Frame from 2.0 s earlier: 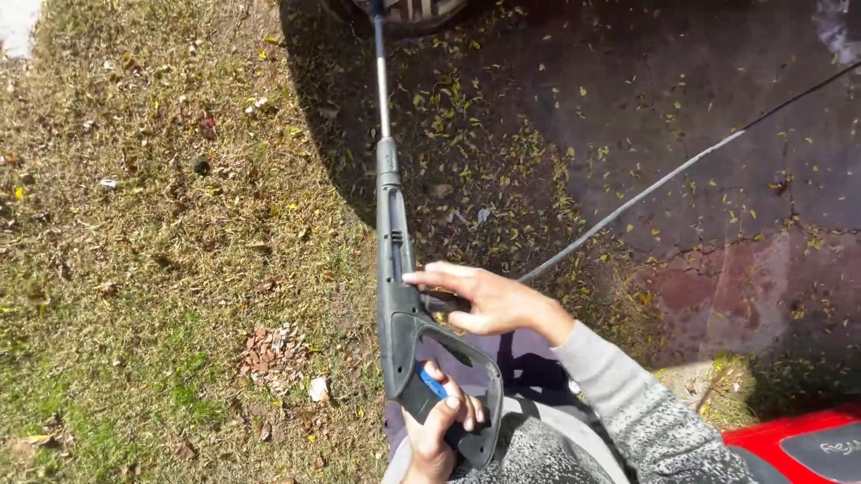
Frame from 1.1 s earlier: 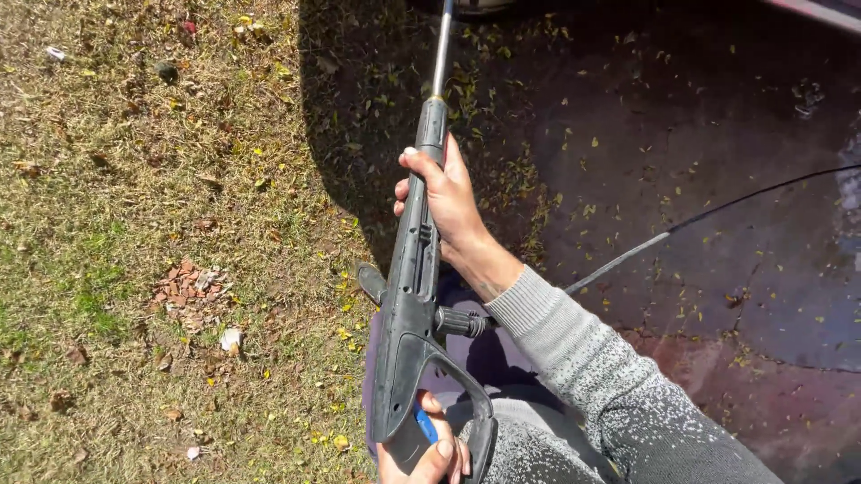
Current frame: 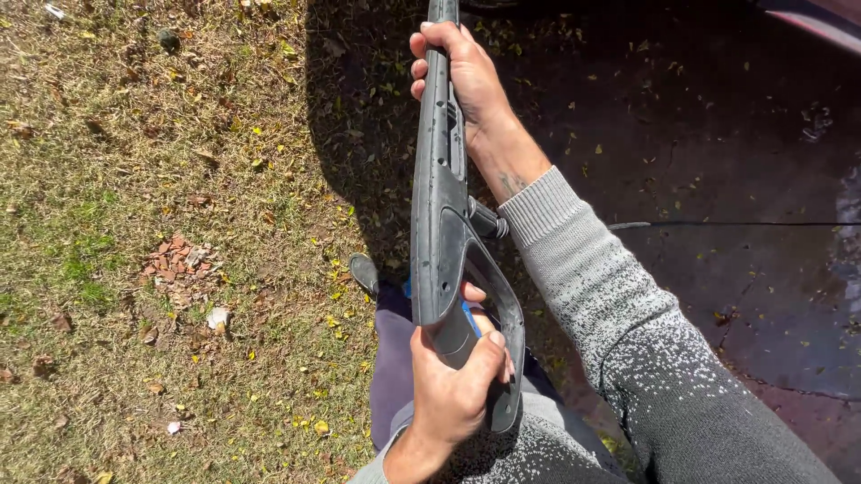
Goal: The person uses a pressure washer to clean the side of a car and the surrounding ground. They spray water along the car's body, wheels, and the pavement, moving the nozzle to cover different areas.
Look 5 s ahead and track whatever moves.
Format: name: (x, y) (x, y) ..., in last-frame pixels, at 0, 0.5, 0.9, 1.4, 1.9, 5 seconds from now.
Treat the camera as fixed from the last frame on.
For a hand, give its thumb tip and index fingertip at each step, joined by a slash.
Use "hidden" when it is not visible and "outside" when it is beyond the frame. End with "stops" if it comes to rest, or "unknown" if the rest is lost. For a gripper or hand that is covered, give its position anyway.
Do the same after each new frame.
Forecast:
black pressure washer spray gun: (443, 168) (450, 167) (485, 196) (552, 225) (596, 228) (408, 238)
left hand: (495, 334)/(481, 295) (506, 331)/(492, 297) (501, 375)/(494, 349) (583, 393)/(567, 366) (629, 369)/(601, 341) unknown
right hand: (428, 26)/(428, 28) (437, 32)/(434, 35) (486, 95)/(487, 99) (544, 117)/(536, 129) (567, 131)/(566, 136) (394, 187)/(401, 171)

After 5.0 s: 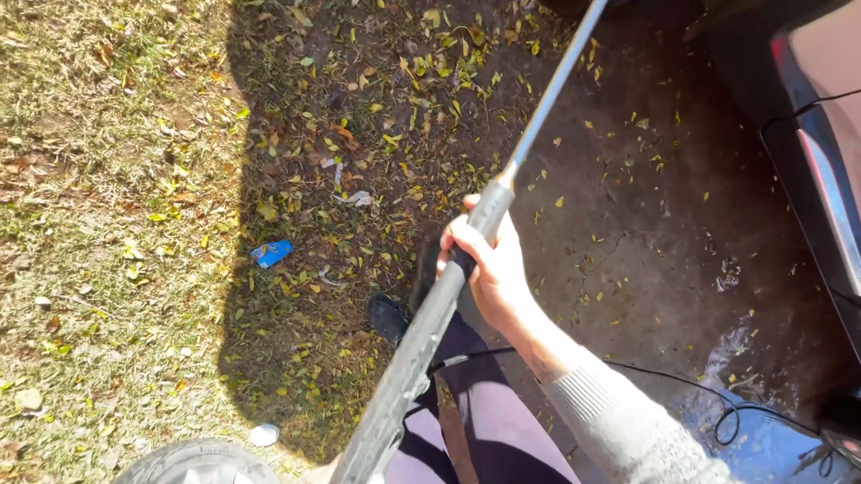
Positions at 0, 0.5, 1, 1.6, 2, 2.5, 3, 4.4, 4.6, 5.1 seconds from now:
black pressure washer spray gun: (433, 316) (361, 277) (359, 264) (371, 250) (365, 241) (392, 229) (390, 211) (375, 203) (396, 230) (441, 266)
right hand: (460, 229)/(470, 204) (361, 187)/(396, 147) (354, 173)/(388, 137) (367, 149)/(391, 120) (369, 158)/(384, 153) (391, 151)/(402, 135) (394, 131)/(407, 129) (380, 132)/(394, 135) (409, 161)/(421, 162) (463, 206)/(472, 208)

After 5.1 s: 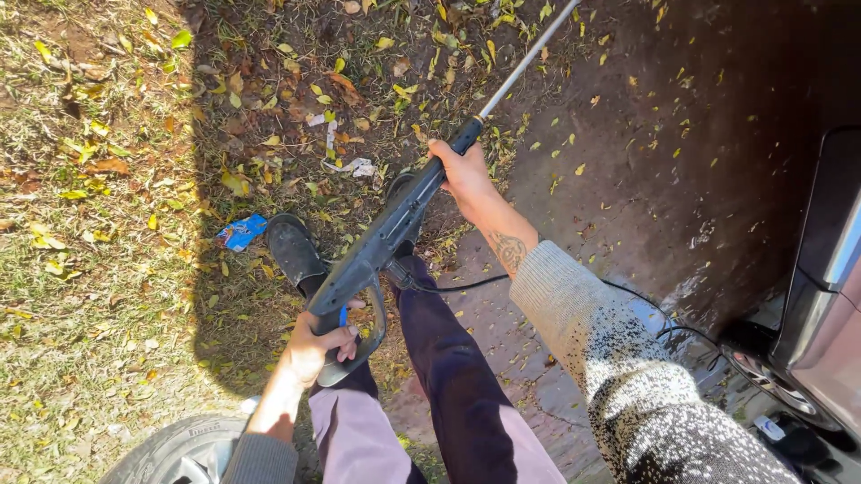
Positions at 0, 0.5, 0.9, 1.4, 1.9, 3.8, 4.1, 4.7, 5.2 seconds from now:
black pressure washer spray gun: (398, 222) (439, 246) (388, 224) (340, 203) (424, 246) (531, 244) (521, 223) (564, 201) (561, 194)
left hand: (352, 333)/(361, 306) (371, 361)/(381, 336) (353, 361)/(356, 336) (329, 370)/(328, 346) (345, 403)/(349, 385) (390, 390)/(400, 357) (402, 370)/(410, 324) (441, 350)/(444, 323) (429, 350)/(436, 315)
right hand: (432, 143)/(444, 145) (477, 171)/(491, 174) (406, 133)/(424, 129) (330, 84)/(364, 51) (456, 159)/(483, 127) (615, 173)/(612, 151) (588, 151)/(577, 141) (642, 111)/(633, 96) (639, 112)/(636, 95)

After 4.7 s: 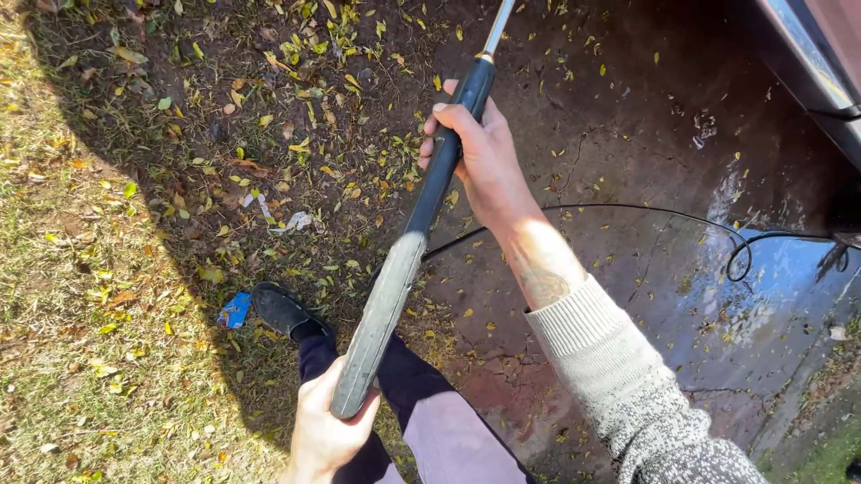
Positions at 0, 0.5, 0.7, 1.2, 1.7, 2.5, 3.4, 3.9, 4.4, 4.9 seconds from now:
black pressure washer spray gun: (425, 215) (417, 212) (409, 203) (423, 222) (512, 228) (509, 225) (453, 187) (419, 169) (380, 181) (292, 274)
left hand: (376, 391)/(372, 366) (366, 395)/(361, 361) (362, 385)/(361, 363) (379, 407)/(369, 369) (485, 459)/(462, 388) (478, 438)/(470, 385) (426, 375)/(421, 348) (385, 346)/(380, 317) (336, 331)/(342, 301) (218, 418)/(220, 392)
right hand: (443, 106)/(446, 86) (434, 112)/(444, 87) (415, 111)/(431, 79) (429, 117)/(434, 89) (515, 107)/(501, 72) (509, 111)/(510, 70) (477, 68)/(478, 64) (451, 32)/(456, 36) (416, 64)/(430, 64) (311, 179)/(334, 184)

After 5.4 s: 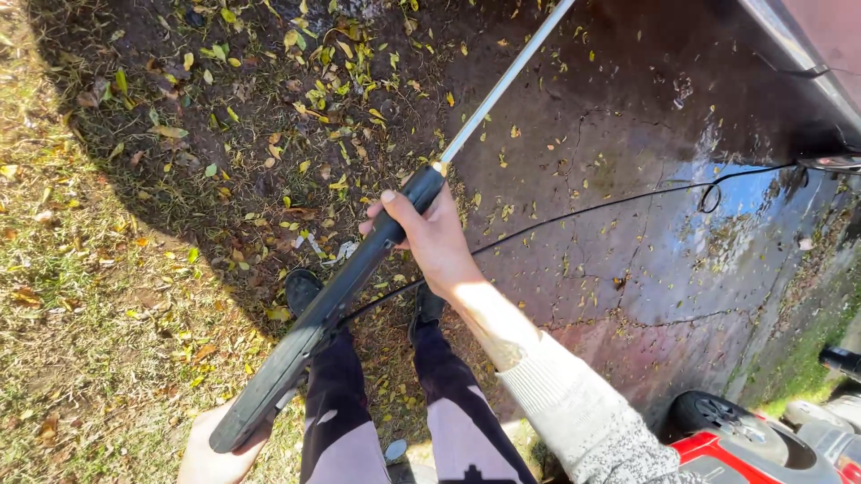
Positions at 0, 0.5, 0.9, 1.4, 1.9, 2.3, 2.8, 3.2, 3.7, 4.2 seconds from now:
black pressure washer spray gun: (342, 289) (351, 275) (358, 266) (382, 249) (394, 258) (399, 252) (416, 246) (448, 247) (463, 253) (456, 254)
left hand: (271, 426)/(269, 406) (273, 427)/(270, 401) (295, 412)/(288, 390) (291, 404)/(290, 382) (314, 414)/(311, 383) (335, 387)/(328, 358) (359, 388)/(354, 363) (412, 397)/(410, 386) (455, 400)/(451, 378) (456, 393)/(451, 373)
right hand: (390, 194)/(404, 190) (407, 173)/(413, 172) (410, 160)/(409, 162) (443, 149)/(447, 142) (451, 151)/(451, 143) (448, 148)/(451, 147) (462, 142)/(465, 137) (473, 144)/(475, 144) (473, 151)/(481, 145) (466, 156)/(480, 135)

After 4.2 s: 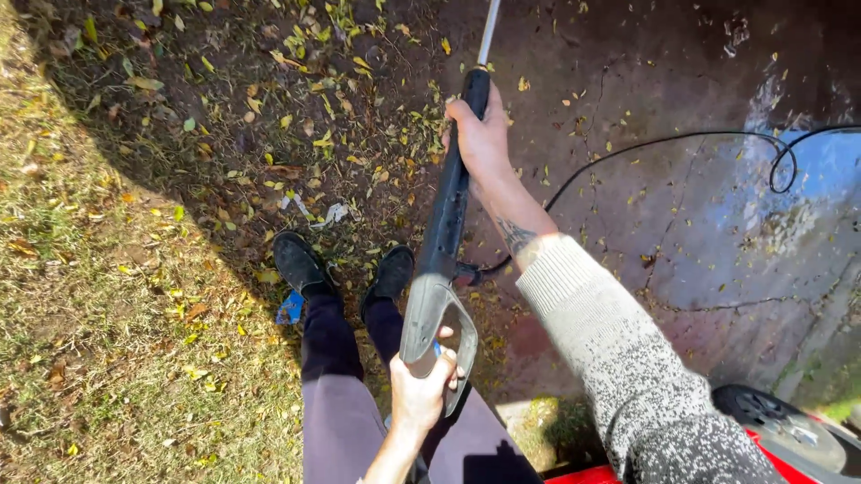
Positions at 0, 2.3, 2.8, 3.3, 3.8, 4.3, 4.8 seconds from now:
black pressure washer spray gun: (448, 215) (428, 339) (341, 430) (289, 374) (327, 236) (246, 111) (178, 18)
right hand: (453, 111)/(469, 87) (445, 241)/(459, 202) (293, 312)/(323, 240) (174, 246)/(205, 132) (161, 129)/(205, 47) (173, 16)/outside outside

